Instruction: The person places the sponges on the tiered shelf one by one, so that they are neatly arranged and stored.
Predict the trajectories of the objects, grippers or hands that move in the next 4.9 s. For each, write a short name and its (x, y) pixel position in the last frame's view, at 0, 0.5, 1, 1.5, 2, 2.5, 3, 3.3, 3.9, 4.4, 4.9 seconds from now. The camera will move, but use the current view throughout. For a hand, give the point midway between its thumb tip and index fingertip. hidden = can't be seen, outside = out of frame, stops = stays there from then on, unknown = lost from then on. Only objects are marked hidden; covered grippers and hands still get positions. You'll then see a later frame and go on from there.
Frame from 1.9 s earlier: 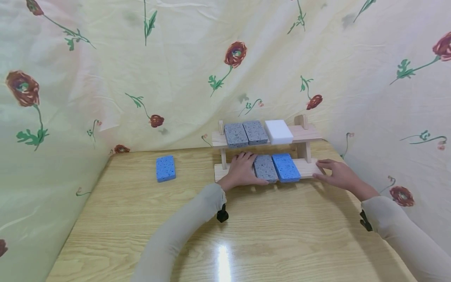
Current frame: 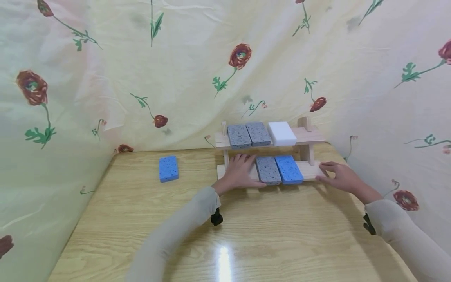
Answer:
left hand: (269, 169) (258, 170) (244, 173) (221, 167) (201, 165) (185, 164) (177, 166) (174, 166) stops

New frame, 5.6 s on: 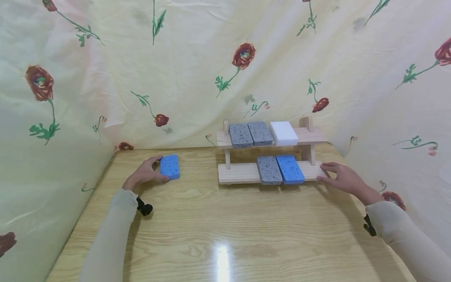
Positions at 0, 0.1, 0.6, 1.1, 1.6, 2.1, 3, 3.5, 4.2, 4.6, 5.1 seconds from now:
blue speckled sponge: (170, 167) (170, 167) (171, 167) (171, 168) (171, 170) (176, 173) (191, 171) (200, 170) (213, 171) (221, 171) (229, 172)
left hand: (173, 167) (173, 167) (174, 167) (175, 169) (174, 171) (179, 172) (194, 170) (204, 169) (217, 171) (225, 171) (233, 171)

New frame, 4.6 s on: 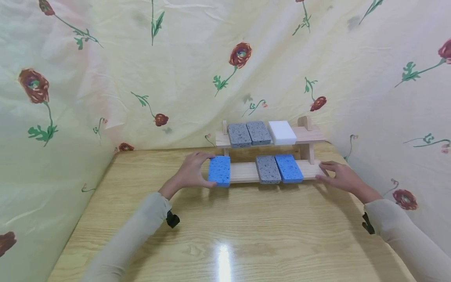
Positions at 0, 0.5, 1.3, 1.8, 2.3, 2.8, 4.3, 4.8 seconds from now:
blue speckled sponge: (219, 171) (227, 171) (239, 171) (242, 170) stops
left hand: (224, 171) (232, 171) (243, 171) (245, 170) stops

